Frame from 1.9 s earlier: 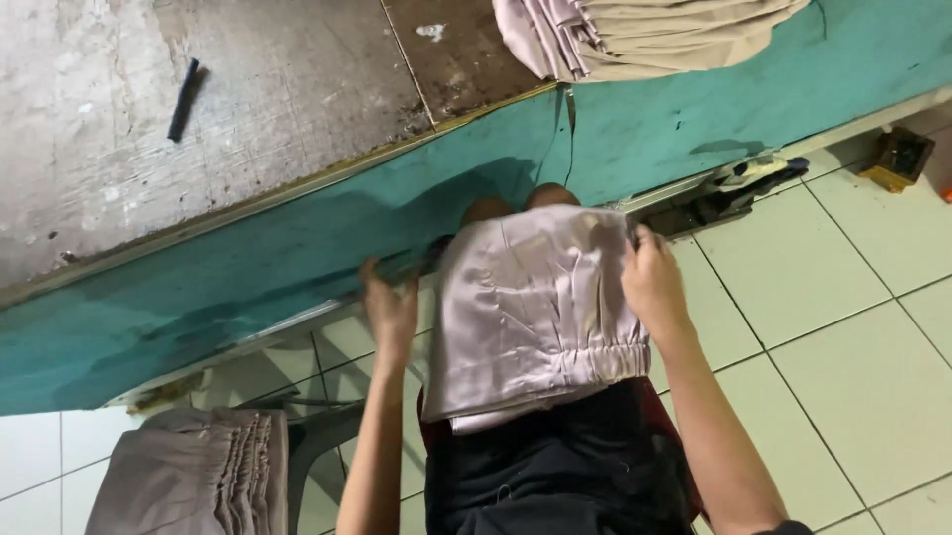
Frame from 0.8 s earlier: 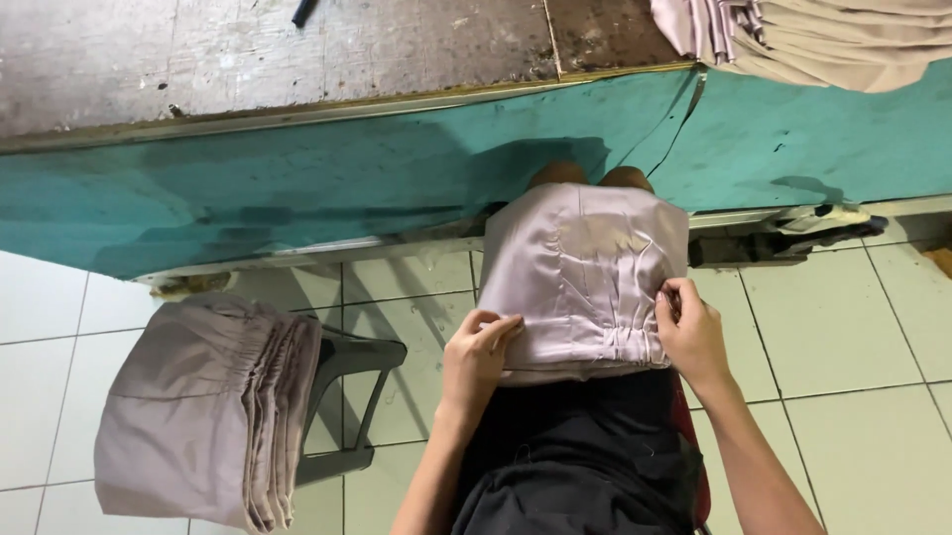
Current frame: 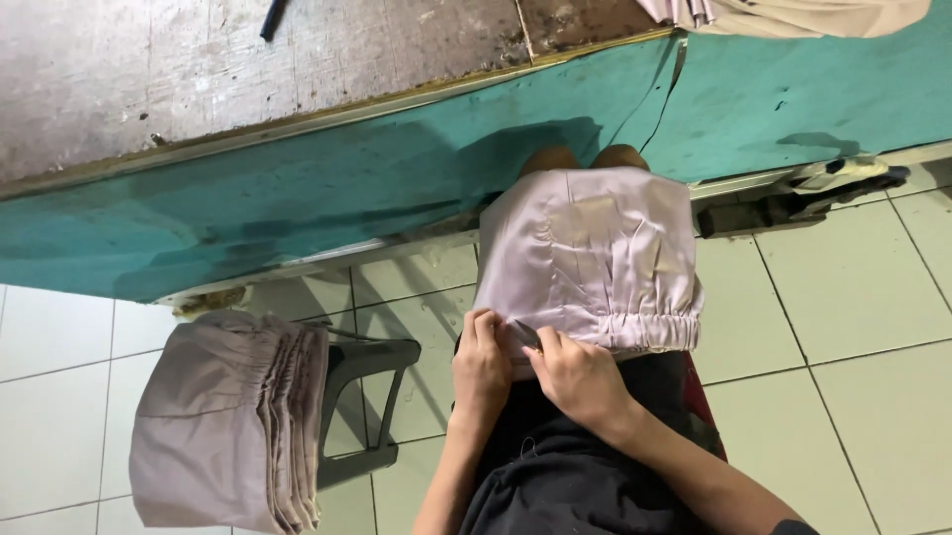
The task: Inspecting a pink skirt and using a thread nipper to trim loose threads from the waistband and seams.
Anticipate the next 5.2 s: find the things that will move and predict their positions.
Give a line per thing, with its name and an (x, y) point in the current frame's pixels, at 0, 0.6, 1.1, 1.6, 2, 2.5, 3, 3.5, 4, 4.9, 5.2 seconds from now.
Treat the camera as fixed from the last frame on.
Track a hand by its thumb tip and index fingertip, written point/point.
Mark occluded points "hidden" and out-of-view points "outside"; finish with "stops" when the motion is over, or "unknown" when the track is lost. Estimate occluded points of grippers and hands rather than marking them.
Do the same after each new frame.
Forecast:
yellow-handled thread nipper: (527, 334) (516, 332) (653, 292) (645, 310) (637, 342) (617, 355) (670, 320) (690, 340) (689, 314) (706, 338) (709, 345)
left hand: (503, 322)/(499, 325) (503, 327)/(499, 328) (461, 329)/(459, 337) (585, 343)/(586, 340) (588, 344)/(582, 344) (589, 342)/(586, 343) (546, 414)/(539, 415) (500, 355)/(498, 353) (482, 304)/(482, 303) (568, 336)/(578, 328) (573, 355)/(580, 348)
right hand: (527, 354)/(545, 345) (518, 344)/(531, 343) (639, 309)/(652, 293) (622, 324)/(640, 303) (628, 355)/(634, 336) (618, 367)/(623, 353) (670, 339)/(675, 332) (672, 357)/(667, 330) (667, 310)/(667, 300) (683, 340)/(671, 323) (683, 349)/(675, 329)

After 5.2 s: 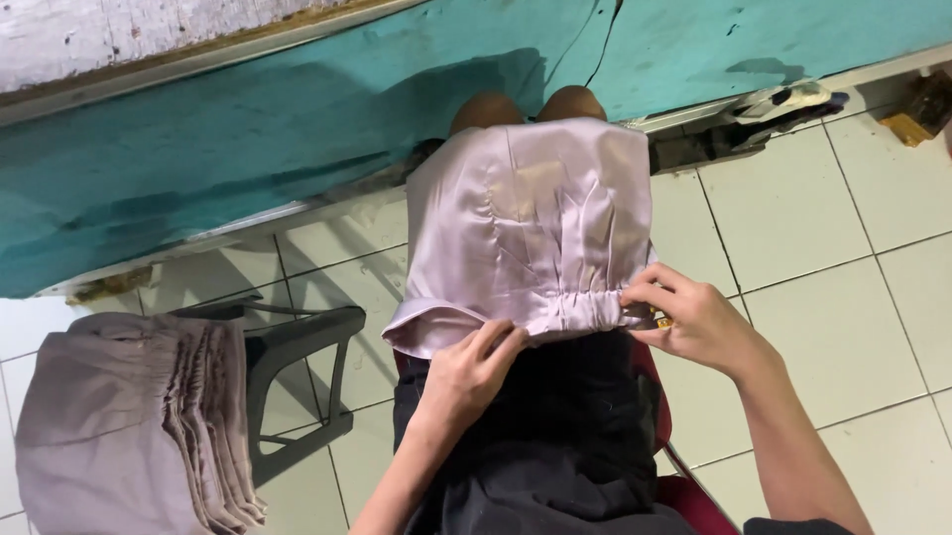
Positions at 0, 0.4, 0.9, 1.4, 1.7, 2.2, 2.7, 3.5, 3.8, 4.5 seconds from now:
yellow-handled thread nipper: (659, 320) (656, 317) (655, 326) (655, 330) (663, 324) (648, 262) (649, 252) (565, 268) (560, 271) (610, 232)
left hand: (517, 343)/(523, 335) (505, 339)/(517, 331) (499, 330)/(505, 324) (506, 332)/(507, 328) (510, 307)/(505, 303) (494, 252)/(496, 241) (510, 247)/(513, 233) (531, 249)/(536, 254) (529, 255)/(533, 255) (554, 297)/(549, 289)
right hand: (633, 324)/(624, 305) (626, 325)/(623, 305) (621, 329)/(625, 314) (624, 332)/(626, 317) (631, 325)/(630, 312) (627, 244)/(641, 235) (625, 243)/(637, 232) (570, 285)/(579, 261) (558, 276)/(569, 257) (604, 242)/(597, 227)

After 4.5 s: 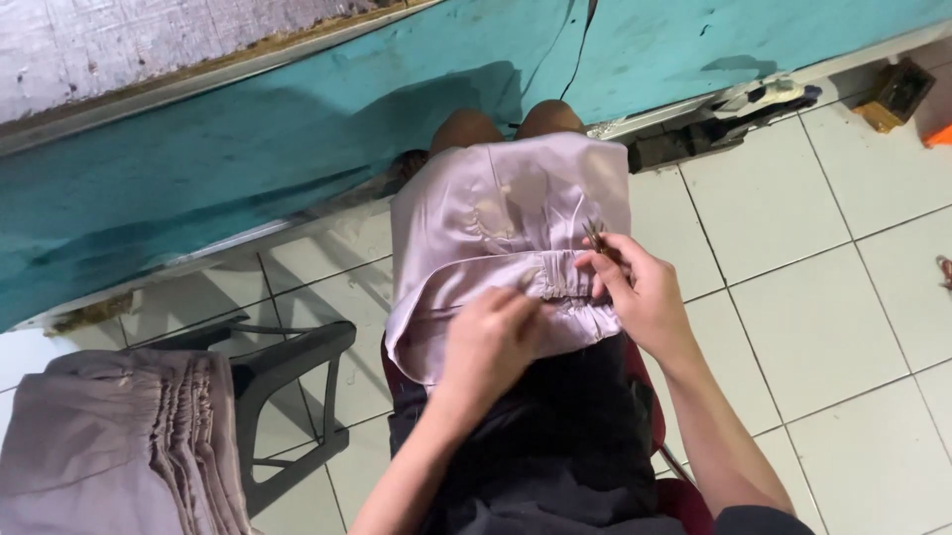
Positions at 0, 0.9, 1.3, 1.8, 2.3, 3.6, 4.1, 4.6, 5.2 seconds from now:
yellow-handled thread nipper: (599, 245) (612, 289) (584, 316) (577, 308) (607, 288) (535, 279) (499, 262) (592, 257) (596, 312)
left hand: (547, 311)/(542, 303) (549, 301)/(547, 300) (551, 301)/(545, 304) (557, 304)/(546, 305) (409, 302)/(409, 303) (465, 215)/(451, 218) (480, 229)/(466, 233) (369, 253)/(340, 238) (571, 343)/(563, 338)
right hand: (595, 256)/(587, 240) (603, 302)/(597, 278) (589, 330)/(590, 314) (577, 322)/(582, 311) (616, 303)/(606, 285) (531, 293)/(537, 273) (497, 279)/(504, 259) (581, 279)/(583, 259) (593, 328)/(599, 317)

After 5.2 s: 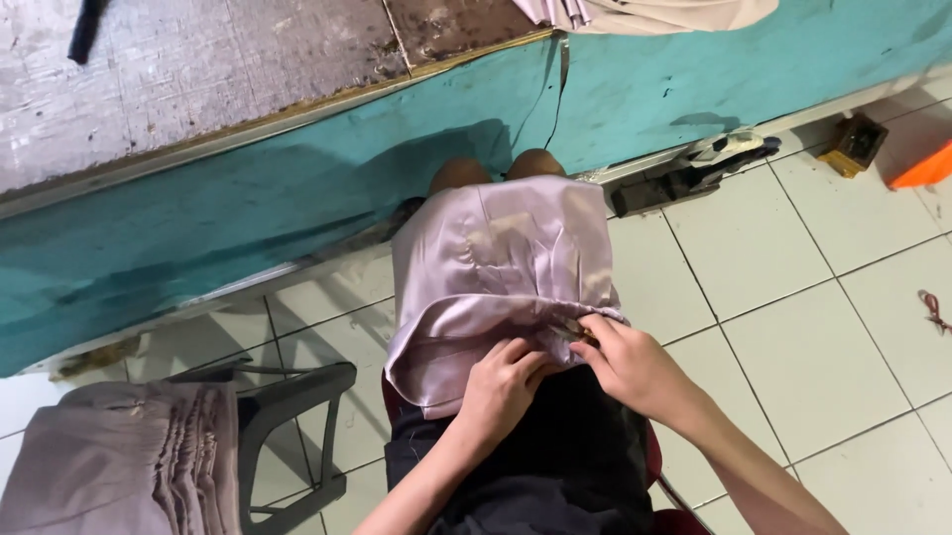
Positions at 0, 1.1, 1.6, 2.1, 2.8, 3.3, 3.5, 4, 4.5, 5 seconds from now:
yellow-handled thread nipper: (577, 333) (571, 365) (632, 333) (630, 267) (614, 268) (564, 293) (556, 287) (554, 288) (558, 278) (554, 279)
left hand: (555, 362)/(548, 358) (542, 360)/(539, 360) (424, 399)/(421, 361) (404, 328)/(385, 328) (528, 272)/(526, 265) (523, 282)/(526, 273) (523, 280)/(526, 273) (531, 278)/(536, 275) (388, 301)/(384, 285) (460, 335)/(460, 330)
right hand: (574, 347)/(580, 338) (576, 379)/(589, 370) (656, 341)/(626, 316) (615, 279)/(614, 269) (597, 282)/(608, 255) (567, 316)/(570, 296) (562, 309)/(566, 294) (555, 306)/(563, 284) (552, 298)/(568, 283) (547, 299)/(562, 285)

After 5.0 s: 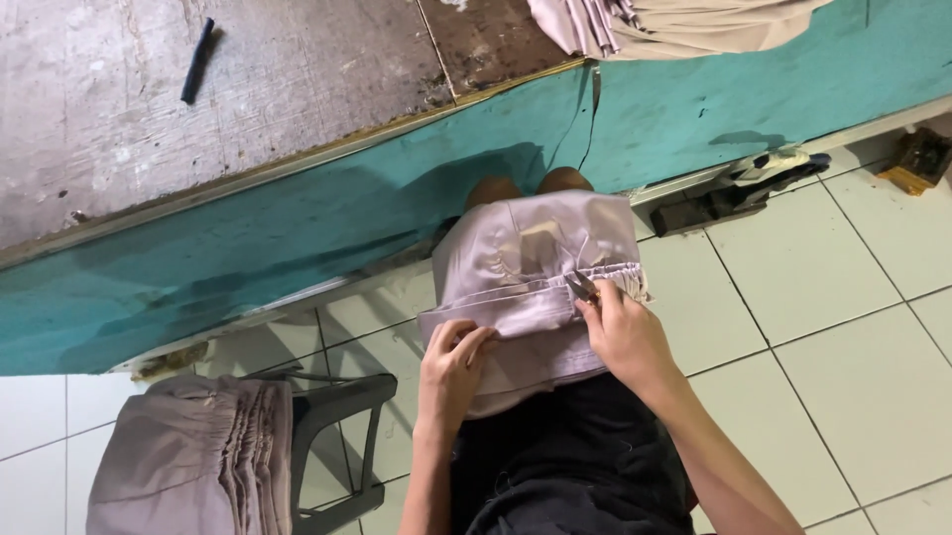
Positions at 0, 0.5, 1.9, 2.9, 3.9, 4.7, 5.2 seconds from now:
yellow-handled thread nipper: (583, 288) (561, 308) (613, 290) (625, 331) (606, 330) (602, 339) (567, 369)
left hand: (492, 338)/(492, 332) (486, 332)/(479, 336) (380, 341)/(364, 326) (462, 346)/(458, 353) (565, 371)/(543, 360) (534, 366)/(536, 360) (535, 364)/(533, 362)
right hand: (576, 307)/(591, 294) (554, 329)/(567, 311) (609, 308)/(611, 301) (605, 337)/(604, 340) (593, 337)/(596, 324) (592, 347)/(594, 332) (570, 379)/(568, 358)

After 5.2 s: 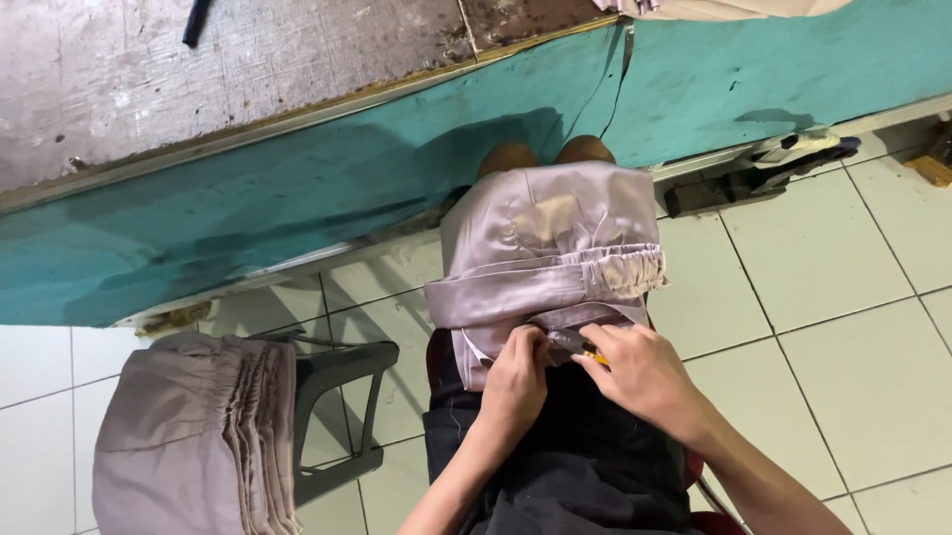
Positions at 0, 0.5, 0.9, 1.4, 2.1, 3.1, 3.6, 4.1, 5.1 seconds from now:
yellow-handled thread nipper: (579, 348) (572, 349) (565, 346) (586, 342) (591, 303) (607, 300) (639, 312) (650, 333) (656, 314)
left hand: (547, 342)/(544, 339) (546, 350)/(545, 345) (547, 350)/(542, 344) (545, 346)/(542, 340) (533, 327)/(540, 330) (486, 318)/(498, 321) (442, 352)/(442, 342) (474, 349)/(472, 346) (468, 328)/(468, 341)
right hand: (582, 359)/(581, 337) (573, 361)/(576, 340) (571, 355)/(580, 347) (586, 344)/(571, 327) (577, 319)/(588, 293) (605, 317)/(610, 287) (636, 320)/(624, 298) (646, 345)/(634, 327) (644, 323)/(645, 304)

